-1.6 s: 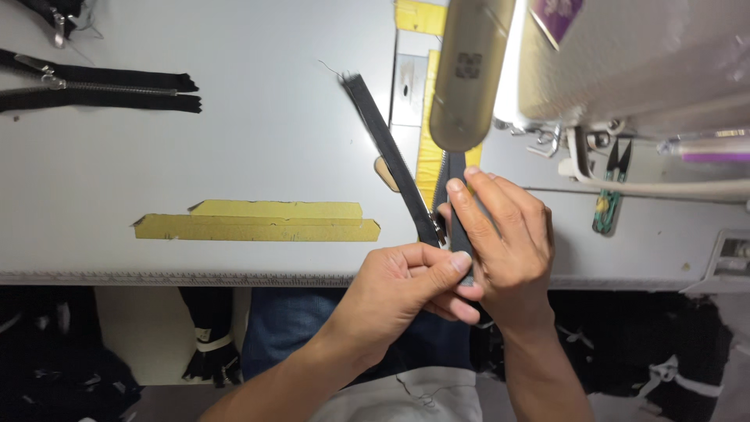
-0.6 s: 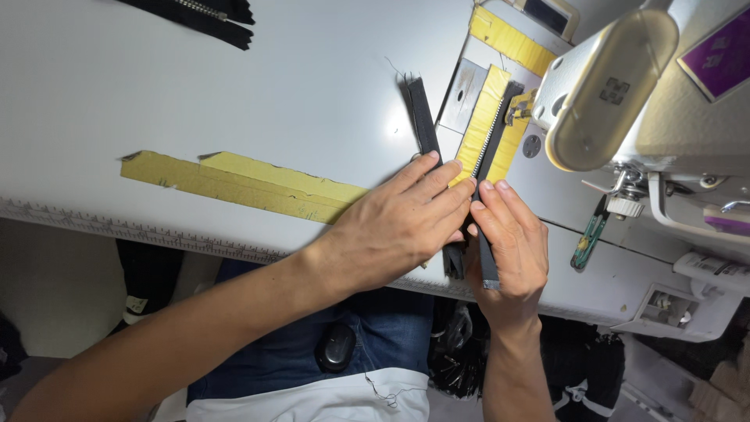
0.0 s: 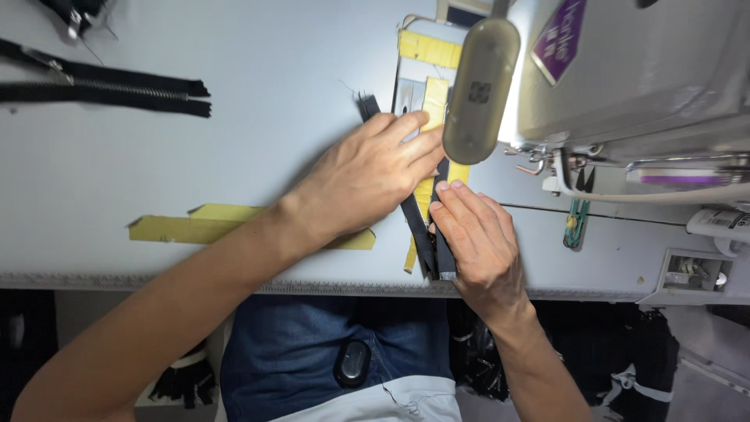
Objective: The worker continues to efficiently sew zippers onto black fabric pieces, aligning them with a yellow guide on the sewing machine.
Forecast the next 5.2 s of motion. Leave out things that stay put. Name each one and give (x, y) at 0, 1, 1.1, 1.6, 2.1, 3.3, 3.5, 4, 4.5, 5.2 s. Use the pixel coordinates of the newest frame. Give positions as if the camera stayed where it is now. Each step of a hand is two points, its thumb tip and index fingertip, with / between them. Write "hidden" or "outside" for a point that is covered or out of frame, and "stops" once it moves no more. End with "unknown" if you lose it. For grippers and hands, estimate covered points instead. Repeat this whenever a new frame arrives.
black zipper with fabric strip: (437, 188) (438, 191) (438, 183) (439, 181) (440, 185) (447, 193) (447, 189) (442, 193) (428, 203) (428, 167)
left hand: (424, 162)/(439, 155) (433, 170)/(433, 149) (436, 169)/(433, 147) (435, 162)/(429, 148) (436, 167)/(431, 160) (432, 206)/(441, 181) (429, 205)/(442, 180) (432, 205)/(450, 178) (438, 185)/(429, 165) (432, 190)/(449, 170)
right hand: (440, 229)/(435, 210) (443, 231)/(438, 212) (441, 232)/(437, 212) (444, 232)/(434, 213) (444, 230)/(436, 213) (451, 232)/(438, 215) (453, 232)/(438, 213) (448, 229)/(439, 213) (458, 218)/(442, 202) (444, 210)/(439, 185)

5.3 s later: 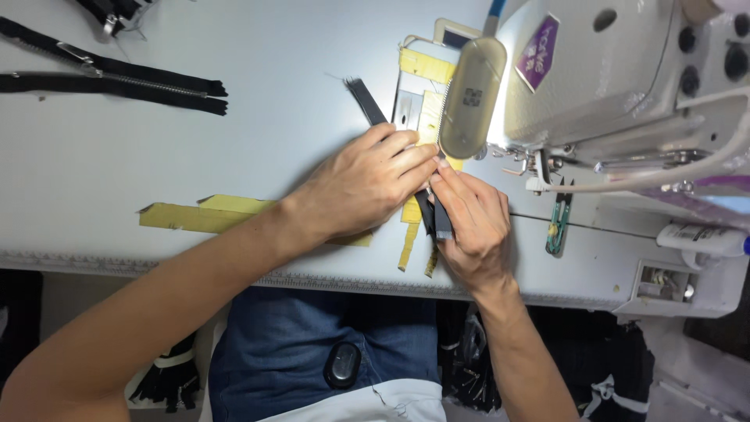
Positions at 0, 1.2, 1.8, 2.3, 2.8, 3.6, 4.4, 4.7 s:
black zipper with fabric strip: (424, 162) (429, 165) (442, 148) (421, 140) (452, 143) (432, 143) (452, 147) (436, 136)
left hand: (425, 185)/(438, 169) (429, 187)/(441, 166) (429, 168)/(440, 152) (432, 187)/(443, 185) (532, 63)/(509, 68) (471, 230)/(467, 194) (434, 199)/(441, 193) (427, 196)/(434, 194)
right hand: (439, 204)/(434, 185) (453, 208)/(435, 188) (462, 213)/(439, 176) (437, 198)/(434, 214) (431, 201)/(435, 190) (490, 195)/(490, 181) (463, 193)/(461, 186) (455, 195)/(450, 191)

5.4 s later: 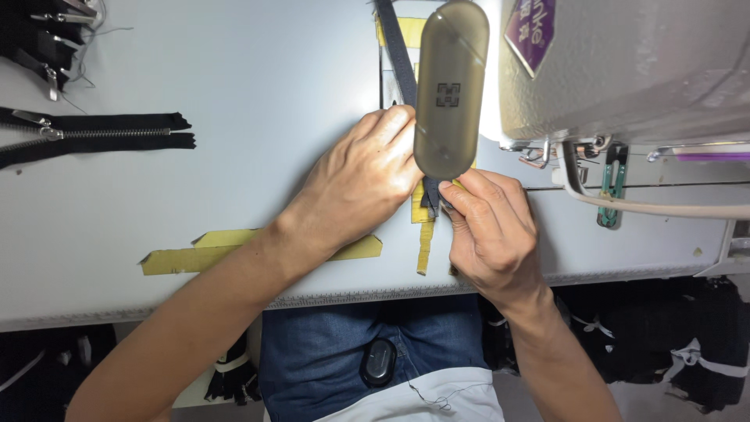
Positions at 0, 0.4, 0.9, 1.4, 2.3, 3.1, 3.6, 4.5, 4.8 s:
black zipper with fabric strip: (416, 111) (416, 113) (415, 111) (413, 116) (415, 96) (412, 71) (394, 54) stops
left hand: (410, 158)/(417, 161) (413, 158)/(426, 151) (392, 151)/(425, 144) (411, 154)/(428, 152) (412, 147)/(427, 123) (441, 166)/(428, 154) (429, 184)/(425, 158) (439, 144)/(426, 150) (437, 139)/(418, 133)
right hand: (454, 200)/(447, 192) (473, 216)/(482, 161) (450, 212)/(444, 177) (447, 212)/(443, 169) (434, 194)/(433, 144) (463, 173)/(453, 161) (493, 147)/(483, 136) (475, 166)/(479, 139) (458, 176)/(477, 145)

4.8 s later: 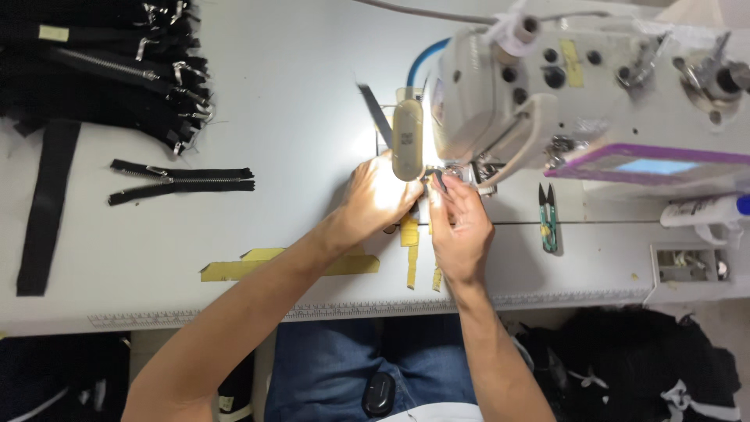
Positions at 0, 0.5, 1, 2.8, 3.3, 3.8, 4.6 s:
black zipper with fabric strip: (393, 135) (402, 140) (395, 142) (391, 185) (398, 173) (401, 169) (409, 156)
left hand: (421, 183)/(409, 182) (425, 203)/(420, 197) (412, 208)/(411, 201) unknown
right hand: (436, 203)/(446, 183) (447, 188)/(452, 180) (457, 186)/(459, 182) (406, 220)/(405, 216) (410, 219)/(407, 216) (411, 219)/(409, 211) (411, 214)/(409, 209)

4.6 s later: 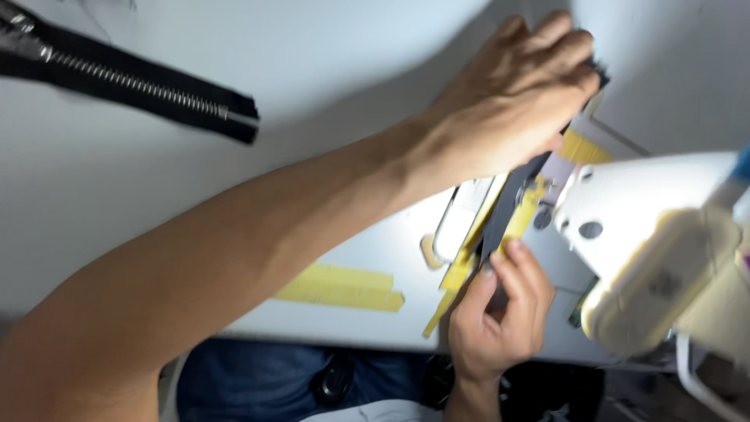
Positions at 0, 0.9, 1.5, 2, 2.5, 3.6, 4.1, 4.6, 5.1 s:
black zipper with fabric strip: (527, 173) (564, 217) (566, 228) (556, 218) (552, 199) (554, 189) (583, 128) (593, 100) (582, 47)
left hand: (545, 143)/(569, 93) (510, 257)/(514, 238) (511, 259)/(516, 244) (497, 243)/(502, 235) (505, 240)/(492, 236) (476, 233)/(458, 232) (488, 228)/(481, 222) (489, 209)/(492, 194) (516, 140)/(562, 56)
right hand: (499, 272)/(498, 261) (548, 275)/(547, 266) (536, 284)/(522, 274) (516, 275)/(508, 272) (515, 275)/(509, 274) (515, 280)/(511, 264) (491, 272)/(502, 248) (487, 278)/(513, 240) (551, 353)/(564, 335)

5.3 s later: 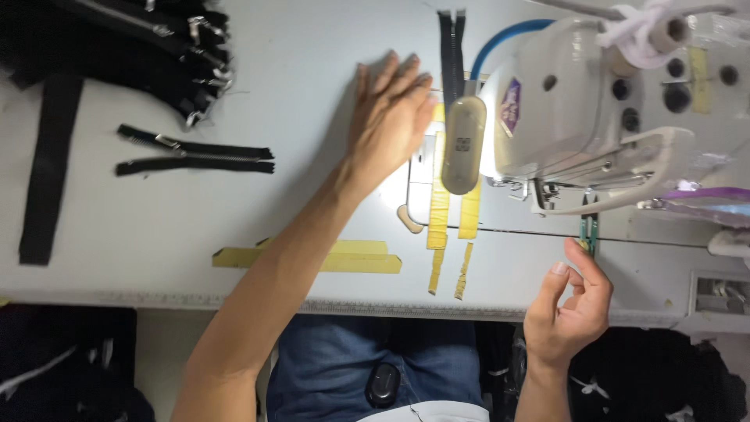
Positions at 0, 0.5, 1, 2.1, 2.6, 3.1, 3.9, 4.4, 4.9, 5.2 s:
black zipper with fabric strip: (452, 76) (416, 51) (322, 237) (337, 242) (340, 244) (334, 253) (169, 413) (124, 90) (117, 71) hidden
left hand: (440, 106)/(430, 82) (433, 53)/(430, 12) (295, 267)/(283, 236) (343, 279)/(338, 253) (315, 260)/(305, 237) (328, 261)/(307, 242) outside (147, 306)/(155, 281) (217, 333)/(211, 314) (222, 180)/(206, 155)
right hand: (565, 271)/(576, 256) (582, 269)/(605, 259) (519, 262)/(524, 245) (359, 308)/(377, 273) (373, 301)/(384, 263) (370, 270)/(377, 246) (203, 411)/(198, 393) (185, 85)/(197, 77) (244, 85)/(244, 57) (366, 306)/(359, 297)

